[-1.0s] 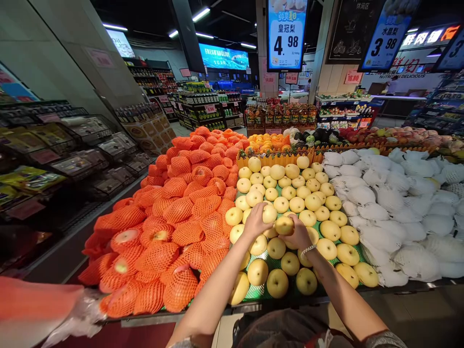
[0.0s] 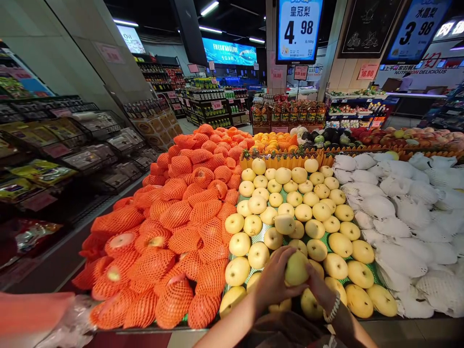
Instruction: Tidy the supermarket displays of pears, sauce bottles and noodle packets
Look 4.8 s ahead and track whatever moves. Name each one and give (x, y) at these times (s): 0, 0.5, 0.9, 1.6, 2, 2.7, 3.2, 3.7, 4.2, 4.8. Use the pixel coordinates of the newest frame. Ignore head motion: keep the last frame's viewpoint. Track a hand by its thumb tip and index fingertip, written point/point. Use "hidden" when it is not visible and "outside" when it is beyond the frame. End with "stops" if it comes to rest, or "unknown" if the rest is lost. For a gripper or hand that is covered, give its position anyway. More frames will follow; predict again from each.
yellow pear: (296, 269) (283, 223) (283, 223) (296, 230) (296, 230) (296, 230) hidden hidden hidden hidden
left hand: (305, 290)/(297, 251) (260, 246)/(262, 224) (263, 244)/(262, 223) (277, 236)/(283, 220) (279, 239)/(285, 227) (242, 331)/(254, 315) (174, 344)/(190, 328) outside outside (199, 321)/(213, 313)
right hand: (306, 261)/(294, 255) (282, 232)/(280, 213) (286, 236)/(275, 218) (310, 238)/(305, 233) (354, 250)/(350, 258) (331, 270)/(340, 262) (308, 275)/(310, 263) (249, 307)/(254, 280) (250, 310)/(251, 275) (216, 329)/(232, 297)

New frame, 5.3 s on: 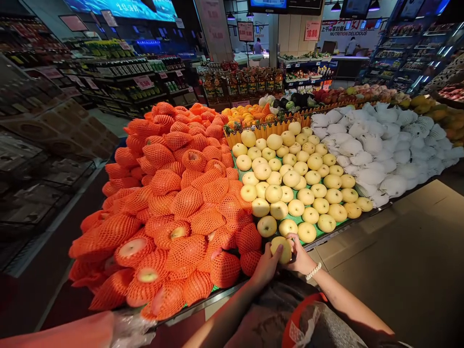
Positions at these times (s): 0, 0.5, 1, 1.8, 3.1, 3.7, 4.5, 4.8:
left hand: (280, 242)/(278, 246) (284, 254)/(275, 232) (279, 258)/(275, 237) (280, 257)/(276, 243) (295, 259)/(301, 254) (318, 236)/(311, 221) (315, 220)/(312, 207) (330, 219)/(328, 210)
right hand: (281, 270)/(286, 239) (294, 242)/(290, 220) (289, 237)/(289, 221) (297, 226)/(297, 212) (334, 228)/(340, 219) (327, 226)/(328, 213) (365, 184)/(362, 182) (372, 200)/(368, 194)

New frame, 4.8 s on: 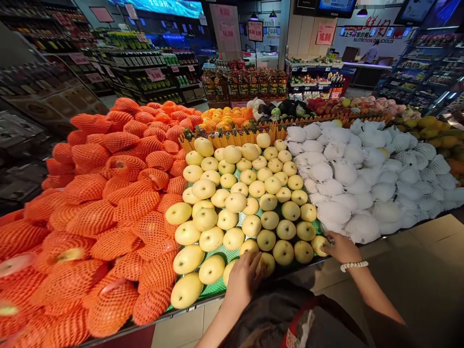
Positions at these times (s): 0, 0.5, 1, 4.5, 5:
yellow pear: (320, 246) (319, 246) (303, 251) hidden hidden
left hand: (256, 268)/(260, 254) (262, 275)/(270, 256) (263, 276)/(270, 255) (261, 227)/(247, 223) (260, 230)/(250, 218)
right hand: (325, 247)/(324, 236) (324, 255)/(321, 238) (307, 234)/(313, 229) (260, 222)/(268, 222) unknown

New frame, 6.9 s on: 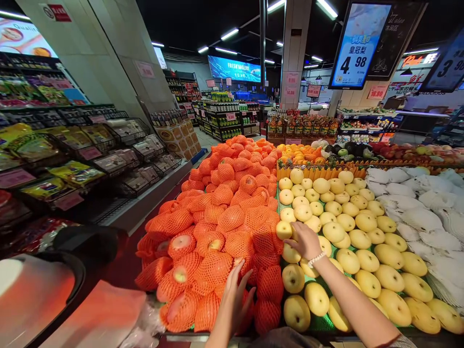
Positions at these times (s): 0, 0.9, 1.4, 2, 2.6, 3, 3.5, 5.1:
yellow pear: (284, 230) (326, 198) (305, 238) (282, 228) stops
yellow pear: (339, 313) (339, 313) (339, 313) (339, 313) (339, 313) (339, 313) (339, 313) (337, 331)
left hand: (250, 286)/(253, 271) (253, 279)/(257, 265) (256, 278)/(260, 266) (253, 279)/(257, 266) (294, 254)/(295, 247) (299, 256)/(293, 247) (297, 260)/(290, 245) (329, 283)/(335, 270)
right hand: (286, 240)/(291, 227) (324, 203)/(327, 190) (299, 245)/(310, 236) (278, 235)/(279, 221) (324, 248)/(332, 252) (313, 244)/(326, 248) (328, 248)/(335, 250) outside/(334, 309)

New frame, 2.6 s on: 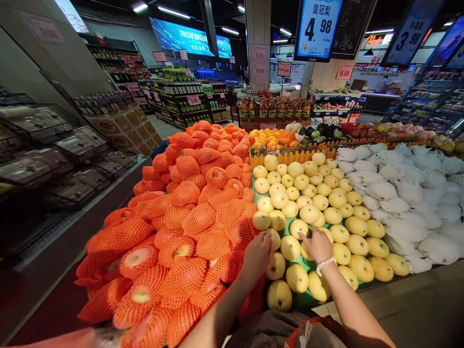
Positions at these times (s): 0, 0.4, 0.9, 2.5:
yellow pear: (319, 286) (319, 286) (319, 286) (316, 302)
left hand: (271, 244)/(272, 237) (277, 244)/(271, 236) (276, 248)/(267, 235) (307, 263)/(311, 250)
right hand: (301, 232)/(309, 233) (290, 229)/(303, 230) (305, 230)/(312, 231) (318, 327)/(312, 286)

